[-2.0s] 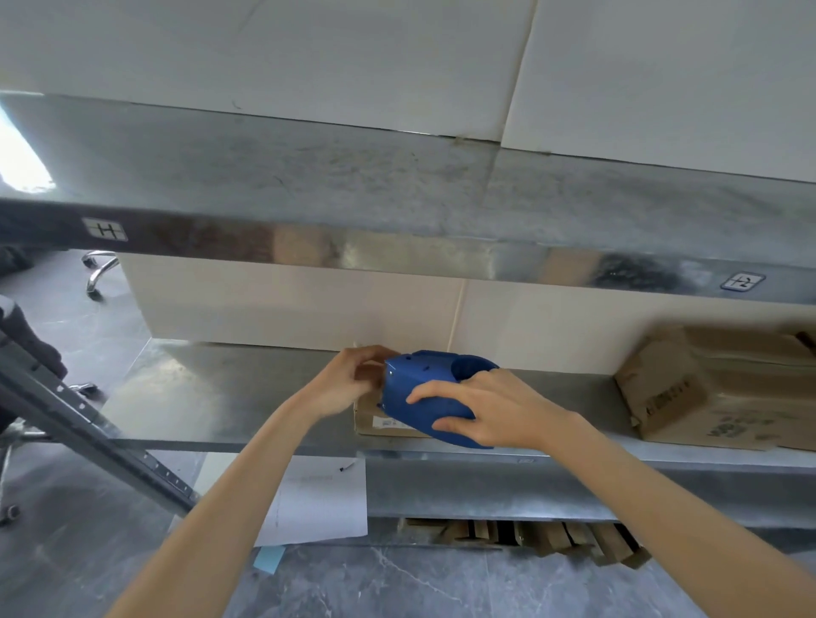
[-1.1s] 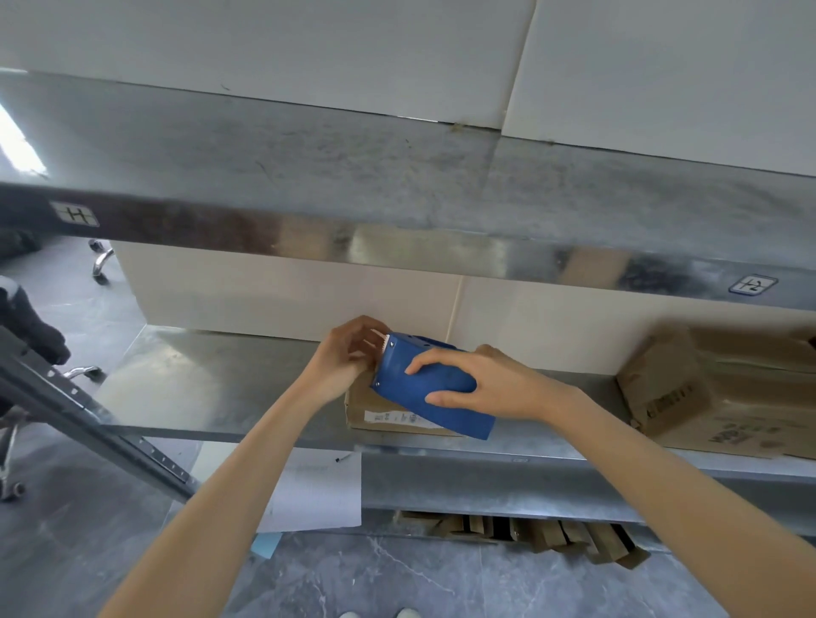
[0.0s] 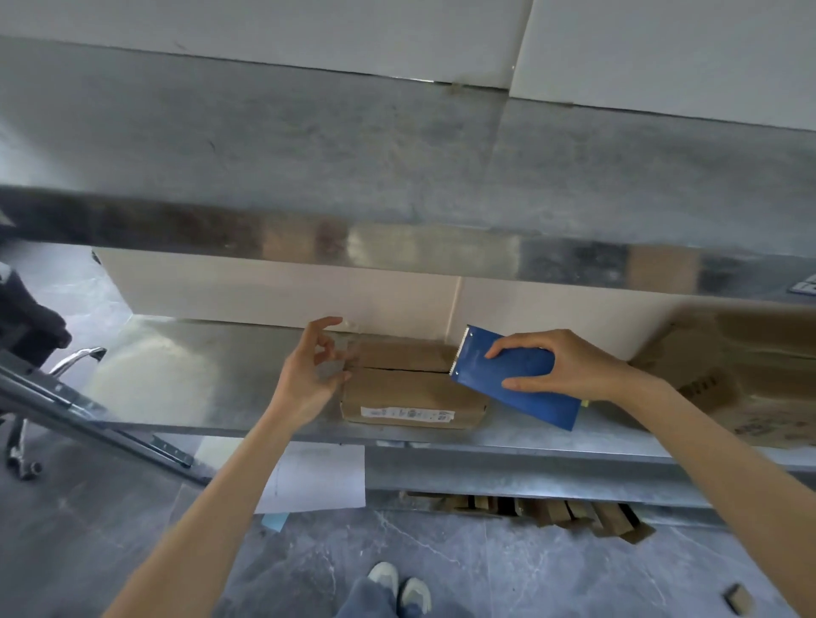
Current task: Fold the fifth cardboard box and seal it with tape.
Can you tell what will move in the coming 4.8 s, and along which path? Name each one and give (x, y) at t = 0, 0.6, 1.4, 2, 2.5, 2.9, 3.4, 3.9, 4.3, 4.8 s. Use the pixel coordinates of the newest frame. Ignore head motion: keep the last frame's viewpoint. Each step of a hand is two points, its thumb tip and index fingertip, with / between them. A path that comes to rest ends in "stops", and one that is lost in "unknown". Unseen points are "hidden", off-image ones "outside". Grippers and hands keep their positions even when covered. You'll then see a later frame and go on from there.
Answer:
left hand: (346, 376)/(342, 323) (350, 377)/(343, 333) (342, 365)/(331, 342) (344, 362)/(331, 340) (344, 362)/(331, 340) (339, 363)/(325, 345) (340, 373)/(333, 353) (340, 368)/(333, 353) (375, 357)/(360, 336) (422, 407)/(399, 337)
right hand: (503, 383)/(487, 357) (504, 375)/(490, 359) (499, 370)/(484, 356) stops

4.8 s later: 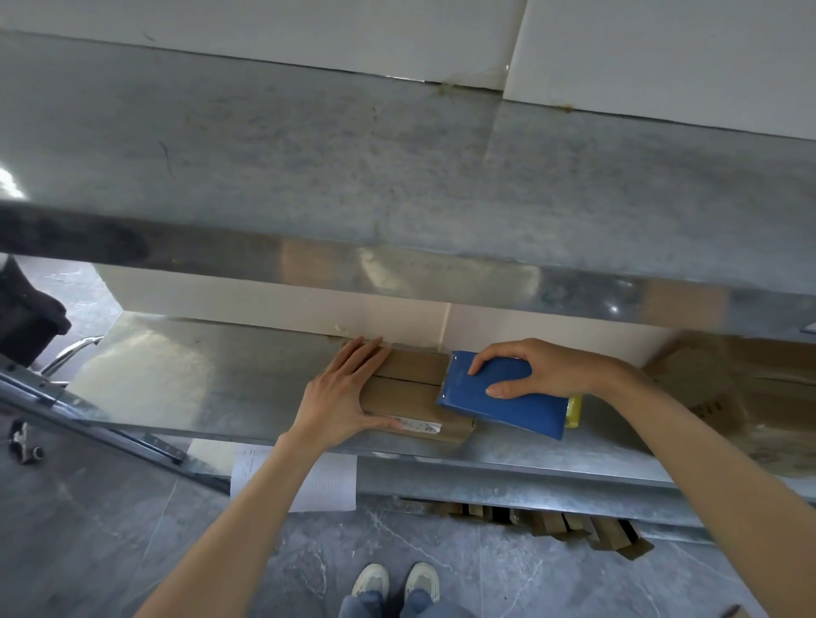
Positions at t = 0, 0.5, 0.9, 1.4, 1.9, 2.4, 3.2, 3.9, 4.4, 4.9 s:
small brown cardboard box: (408, 390) (418, 392) (423, 391) (423, 392) (420, 390) (418, 392) (393, 396) (377, 393) (368, 390) (362, 392)
blue tape dispenser: (505, 394) (530, 389) (563, 397) (579, 408) (557, 407) (532, 393) (492, 395) (477, 380) (486, 380) (486, 380)
left hand: (407, 421)/(389, 345) (408, 421)/(390, 343) (407, 422)/(390, 343) (408, 419)/(386, 346) (406, 418)/(385, 346) (407, 422)/(387, 347) (384, 424)/(361, 344) (367, 424)/(346, 346) (367, 417)/(341, 340) (360, 423)/(361, 358)
right hand: (483, 385)/(469, 373) (515, 382)/(493, 368) (548, 393)/(524, 377) (564, 408)/(542, 390) (530, 404)/(514, 391) (497, 397)/(485, 386) (471, 393)/(469, 371) (471, 398)/(479, 343) (405, 364)/(410, 340) (383, 397)/(371, 358)

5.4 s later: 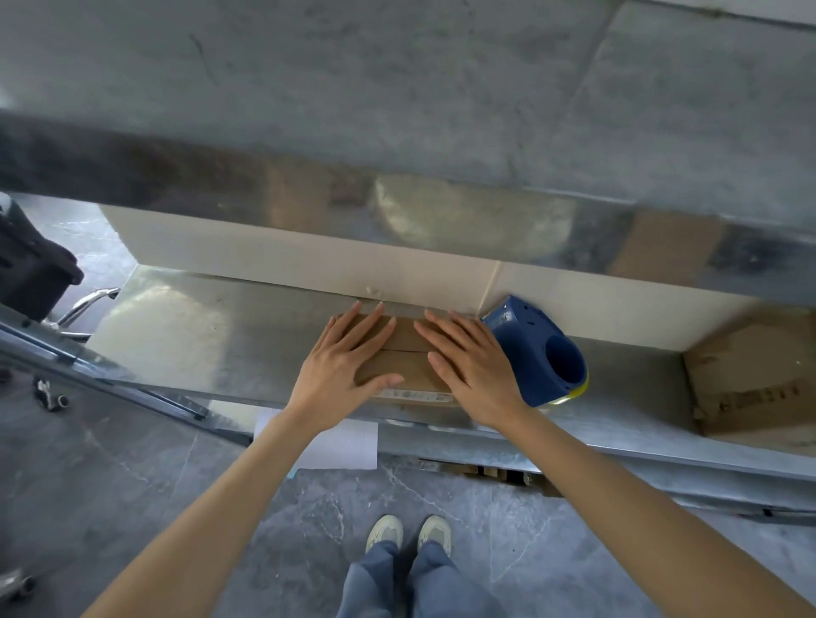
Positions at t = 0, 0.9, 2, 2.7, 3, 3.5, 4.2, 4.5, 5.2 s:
left hand: (400, 372)/(390, 317) (400, 372)/(381, 314) (391, 349)/(365, 304) (368, 380)/(362, 322) (355, 353)/(349, 322) (379, 361)/(357, 320) (407, 394)/(372, 351) (401, 407)/(368, 370) (389, 393)/(368, 356)
right hand: (434, 348)/(419, 321) (421, 371)/(408, 330) (440, 345)/(437, 322) (435, 357)/(427, 329) (429, 374)/(434, 343) (411, 387)/(420, 341) (532, 357)/(534, 324) (519, 372)/(518, 324) (528, 373)/(513, 300)

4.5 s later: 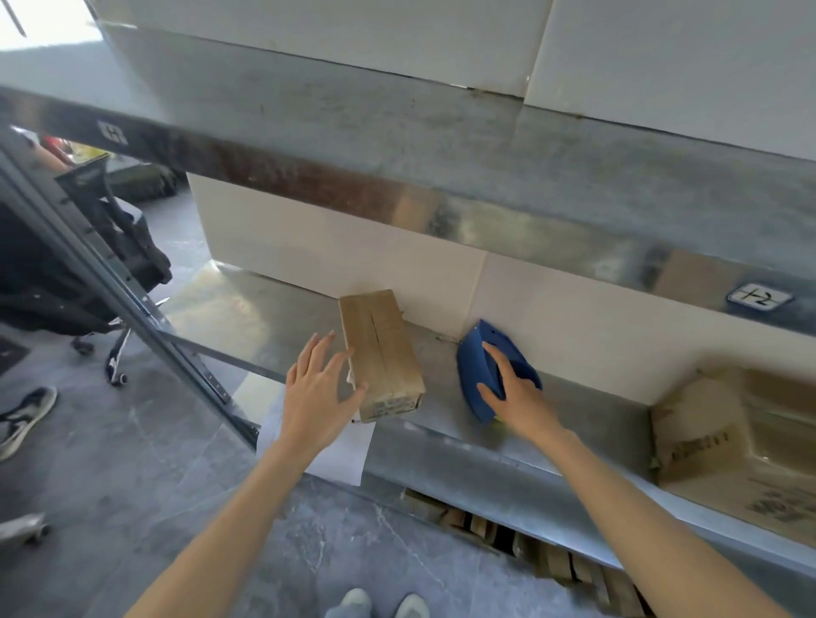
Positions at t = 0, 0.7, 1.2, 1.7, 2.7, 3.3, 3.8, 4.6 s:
blue tape dispenser: (495, 371) (496, 370) (482, 354) (431, 359) (392, 415) (394, 422) (438, 427) (443, 435)
left hand: (366, 381)/(350, 353) (361, 372)/(352, 341) (371, 377)/(367, 349) (357, 371)/(362, 349) (342, 385)/(372, 380) (345, 386)/(368, 376) (327, 388)/(332, 371) (344, 401)/(357, 372)
right hand: (478, 384)/(485, 343) (488, 388)/(483, 323) (468, 363)/(463, 311) (416, 363)/(416, 333) (387, 433)/(366, 397) (388, 437)/(365, 401) (435, 439)/(411, 412) (436, 444)/(414, 418)

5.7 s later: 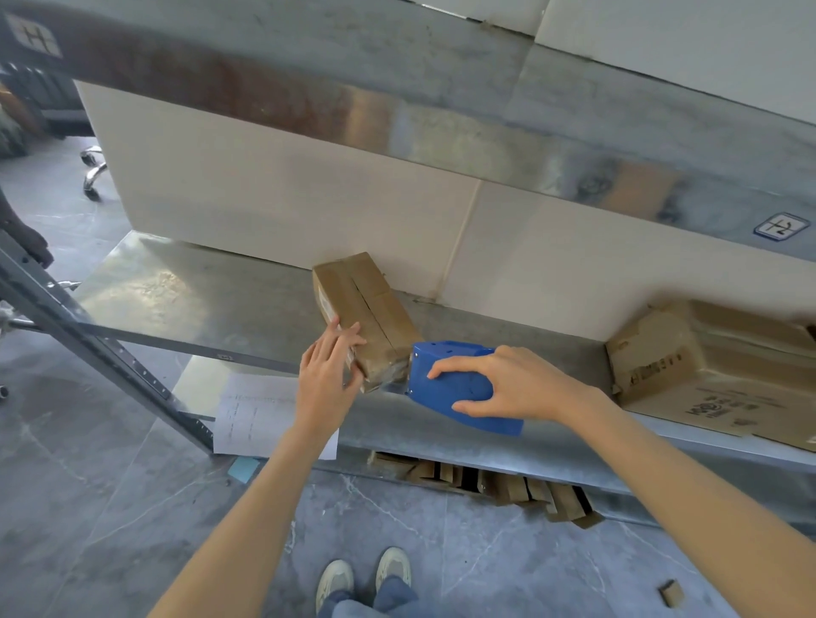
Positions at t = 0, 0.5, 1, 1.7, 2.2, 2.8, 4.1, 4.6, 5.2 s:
small brown cardboard box: (366, 319) (367, 316) (368, 311) (369, 312) (374, 316) (379, 328) (396, 309) (410, 312) (397, 307)
blue tape dispenser: (464, 386) (465, 386) (463, 383) (464, 386) (469, 388) (473, 386) (458, 387) (495, 389) (467, 369)
left hand: (351, 364)/(359, 346) (354, 365)/(359, 341) (360, 378)/(359, 348) (355, 365)/(358, 342) (351, 356)/(356, 334) (393, 389)/(371, 341) (355, 383)/(351, 333) stops
right hand: (454, 395)/(430, 371) (454, 395)/(431, 371) (452, 392)/(429, 369) (453, 395)/(430, 371) (457, 398)/(434, 374) (459, 392)/(434, 369) (452, 401)/(427, 381) (488, 400)/(465, 382) (455, 377)/(433, 362)

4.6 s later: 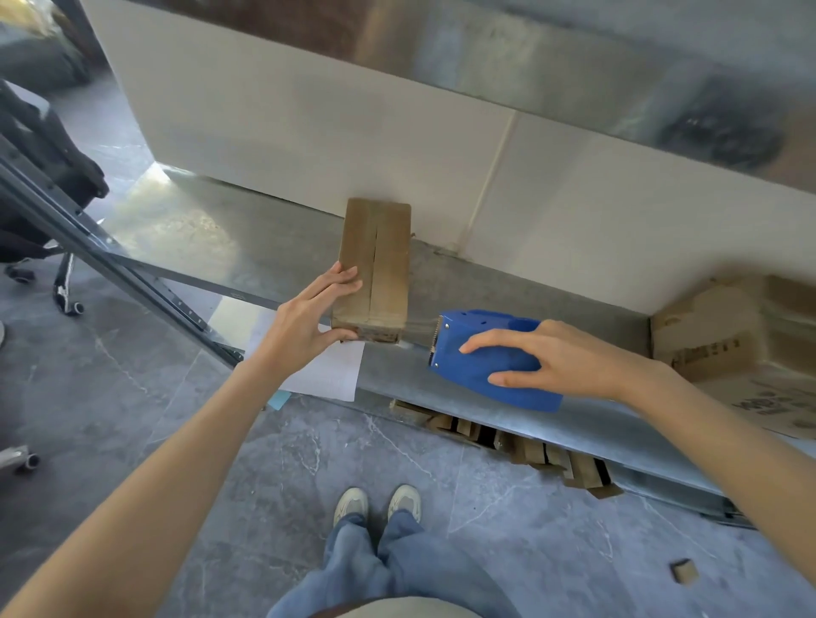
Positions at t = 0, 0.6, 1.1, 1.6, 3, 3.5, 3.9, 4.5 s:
blue tape dispenser: (495, 359) (470, 334) (466, 320) (476, 282) stops
left hand: (357, 334)/(358, 283) (357, 335)/(358, 283) (360, 334)/(358, 285) (372, 334)/(365, 281) (372, 325)/(364, 277) (381, 323)/(364, 281) (359, 308)/(366, 282) (343, 305)/(365, 282)
right hand: (489, 370)/(465, 348) (459, 341)/(437, 322) (432, 335)/(417, 306) (461, 301)/(456, 264) (401, 326)/(400, 294) (392, 325)/(398, 297) (399, 307)/(400, 300) (415, 303)/(399, 292)

